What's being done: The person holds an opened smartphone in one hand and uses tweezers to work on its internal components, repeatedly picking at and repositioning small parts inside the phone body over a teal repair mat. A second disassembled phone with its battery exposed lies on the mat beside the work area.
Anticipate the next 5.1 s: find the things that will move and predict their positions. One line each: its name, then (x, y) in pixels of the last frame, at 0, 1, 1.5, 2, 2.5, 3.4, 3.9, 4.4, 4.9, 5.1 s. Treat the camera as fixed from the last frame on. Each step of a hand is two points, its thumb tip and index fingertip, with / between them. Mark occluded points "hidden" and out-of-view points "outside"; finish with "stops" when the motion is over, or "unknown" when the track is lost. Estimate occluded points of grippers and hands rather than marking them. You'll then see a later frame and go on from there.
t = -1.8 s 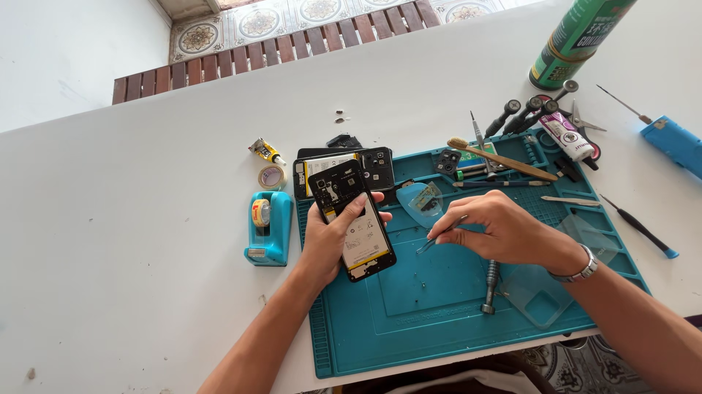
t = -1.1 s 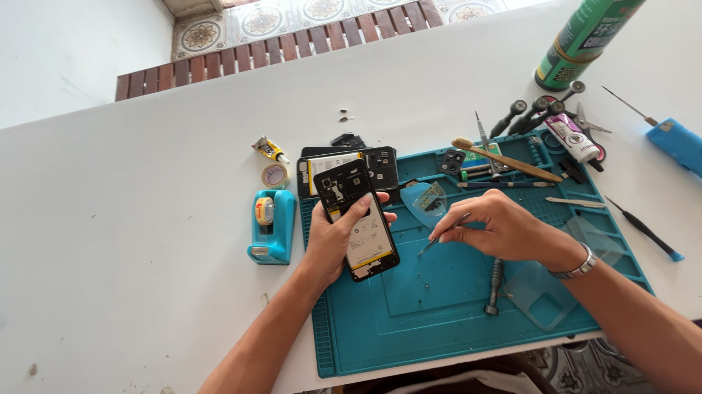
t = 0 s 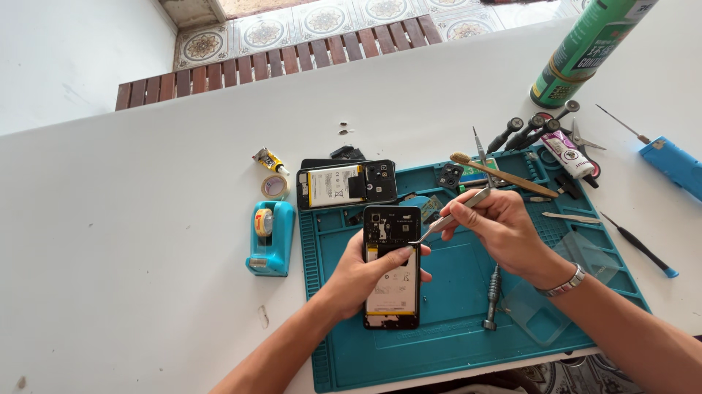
opened black smartphone: (392, 267) (378, 207) (372, 214) (363, 217) (367, 215) stops
curved metal tweezers: (453, 214) (427, 168) (423, 172) (415, 175) (418, 176) (415, 179) (417, 181) stops
left hand: (407, 251)/(410, 237) (389, 190)/(393, 185) (381, 195)/(385, 190) (370, 197)/(373, 193) (374, 195)/(378, 191) stops
right hand: (462, 209)/(448, 213) (430, 165)/(421, 169) (423, 171)/(415, 173) (416, 176)/(409, 174) (418, 177)/(412, 175) (416, 182)/(408, 178) (416, 184)/(409, 181) (417, 184)/(409, 181) (424, 183)/(418, 177) (422, 190)/(415, 182)

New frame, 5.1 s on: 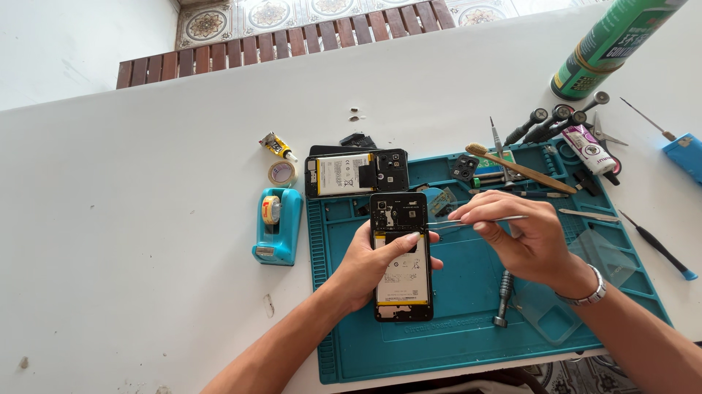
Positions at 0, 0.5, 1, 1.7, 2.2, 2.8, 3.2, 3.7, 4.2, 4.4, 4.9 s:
opened black smartphone: (401, 257) (398, 256) (396, 259) (362, 242) (380, 256) (338, 218) (337, 215) (335, 216) (342, 224) (362, 238) (405, 287)
curved metal tweezers: (475, 221) (469, 227) (465, 235) (468, 206) (469, 199) (439, 232) (438, 229) (434, 230) (435, 226) (450, 206) (471, 188)
left hand: (414, 235)/(409, 224) (411, 234)/(410, 226) (408, 236)/(407, 228) (385, 231)/(391, 214) (385, 258)/(422, 249) (354, 203)/(362, 191) (352, 201)/(360, 189) (351, 200)/(360, 189) (348, 202)/(358, 190) (364, 209)/(383, 208) (413, 273)/(407, 211)
right hand: (475, 232)/(467, 222) (463, 237)/(457, 230) (457, 246)/(451, 236) (473, 206)/(464, 200) (471, 197)/(462, 190) (426, 242)/(421, 234) (427, 238)/(422, 229) (426, 240)/(419, 231) (434, 231)/(425, 226) (455, 204)/(443, 204) (487, 175)/(469, 182)

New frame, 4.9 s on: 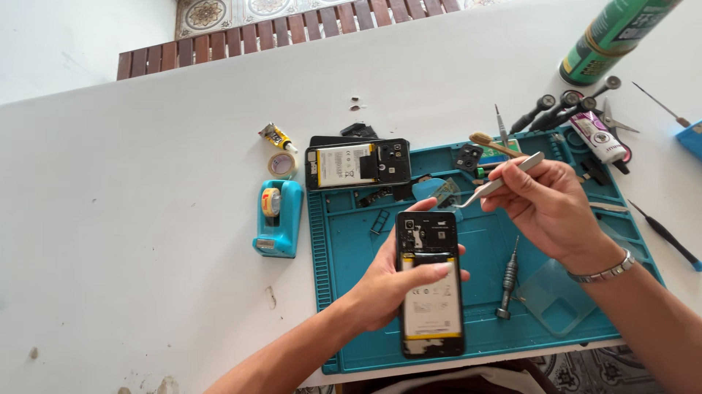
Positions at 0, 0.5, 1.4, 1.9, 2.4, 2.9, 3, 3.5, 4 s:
opened black smartphone: (430, 285) (409, 269) (412, 268) (414, 266) (411, 267) (408, 268) (407, 268) stops
curved metal tweezers: (499, 182) (477, 201) (475, 201) (481, 200) (478, 198) (485, 227) (483, 238) (475, 246) (474, 243)
left hand: (440, 271)/(431, 206) (399, 238)/(420, 195) (423, 247)/(417, 194) (426, 245)/(418, 193) (421, 244)/(415, 194) (420, 247)/(411, 194) (419, 247)/(410, 194) stops
right hand: (517, 168)/(497, 176) (485, 193)/(468, 198) (483, 193)/(466, 201) (484, 196)/(469, 199) (481, 196)/(467, 198) (480, 236)/(474, 226) (472, 250)/(469, 236) (461, 256)/(460, 243) (461, 253)/(458, 240)

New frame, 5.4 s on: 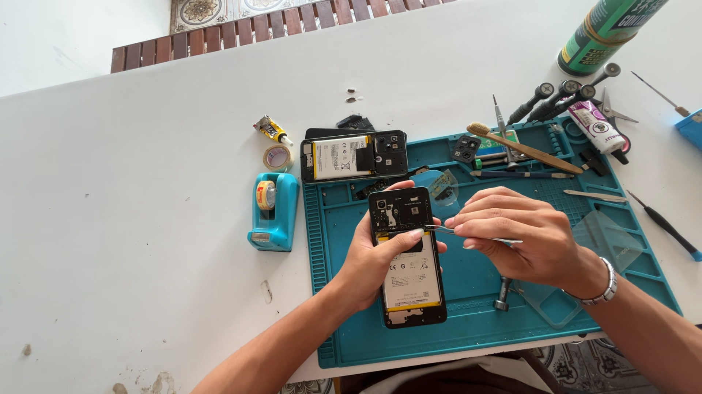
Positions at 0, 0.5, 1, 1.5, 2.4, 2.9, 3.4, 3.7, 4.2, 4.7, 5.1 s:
opened black smartphone: (407, 257) (408, 260) (406, 261) (404, 262) (403, 260) (392, 246) (359, 219) (360, 219) (363, 221) stops
curved metal tweezers: (474, 234) (476, 241) (472, 246) (471, 241) (469, 240) (480, 228) (451, 246) (462, 228) (460, 224) stops
left hand: (418, 236)/(411, 185) (420, 239)/(412, 187) (418, 241)/(410, 188) (415, 242)/(408, 188) (414, 239)/(404, 186) (402, 228)/(390, 172) (363, 195)/(342, 150) (365, 196)/(344, 149) (370, 200)/(350, 150) (371, 200)/(353, 151) (373, 203)/(357, 154)
right hand: (460, 246)/(459, 234) (461, 255)/(460, 238) (455, 262)/(455, 245) (455, 254)/(456, 239) (459, 252)/(455, 238) (469, 236)/(466, 224) (443, 262)/(440, 248) (454, 240)/(450, 231) (454, 237)/(447, 231) stops

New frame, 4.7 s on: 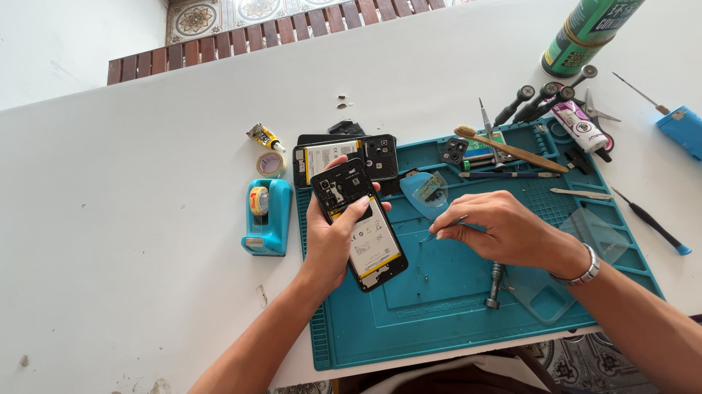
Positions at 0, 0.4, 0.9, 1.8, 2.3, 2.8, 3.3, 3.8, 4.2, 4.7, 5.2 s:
opened black smartphone: (360, 225) (361, 226) (361, 228) (365, 229) (377, 241) (390, 256) (391, 256) (389, 257) stops
curved metal tweezers: (448, 227) (447, 224) (444, 230) (449, 224) (469, 204) (462, 204) (461, 204) (460, 204) (461, 202) (460, 207) (457, 207)
left hand: (364, 204)/(345, 158) (365, 207)/(349, 160) (367, 208)/(350, 161) (371, 210)/(355, 164) (385, 217)/(376, 171) (406, 240)/(400, 186) (408, 242)/(403, 188) (407, 242)/(402, 188) (407, 243)/(402, 188) (404, 239)/(398, 187) (398, 235)/(392, 184)
right hand: (442, 237)/(435, 231) (442, 235)/(435, 230) (437, 243)/(435, 235) (444, 233)/(439, 228) (469, 205)/(458, 204) (466, 203)/(454, 204) (463, 205)/(452, 206) (463, 203)/(451, 204) (463, 202)/(453, 204) (456, 210)/(448, 207) (455, 210)/(446, 209)

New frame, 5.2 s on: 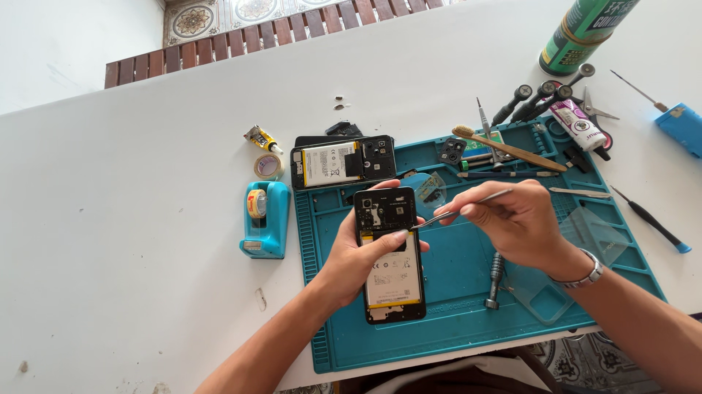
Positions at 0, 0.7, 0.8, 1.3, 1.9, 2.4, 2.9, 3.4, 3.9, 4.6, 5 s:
opened black smartphone: (391, 256) (350, 221) (345, 220) (297, 202) (294, 199) (304, 196) (303, 199) (300, 200) (302, 202) stops
curved metal tweezers: (463, 208) (460, 226) (459, 237) (447, 237) (430, 230) (356, 181) (359, 182) (371, 199) (379, 193) (382, 198) (383, 198)
left hand: (403, 237)/(397, 186) (356, 200)/(337, 151) (348, 197)/(330, 150) (220, 186)/(266, 130) (224, 189)/(261, 130) (239, 188)/(272, 129) (238, 187)/(269, 131) (239, 190)/(268, 132) (238, 191)/(268, 134) stops
right hand: (460, 212)/(452, 210) (449, 235)/(450, 233) (452, 248)/(449, 243) (438, 234)/(429, 212) (421, 242)/(422, 233) (352, 190)/(367, 190) (357, 196)/(364, 196) (372, 214)/(364, 214) (369, 207)/(357, 207) (378, 211)/(362, 214) (374, 210)/(367, 214)

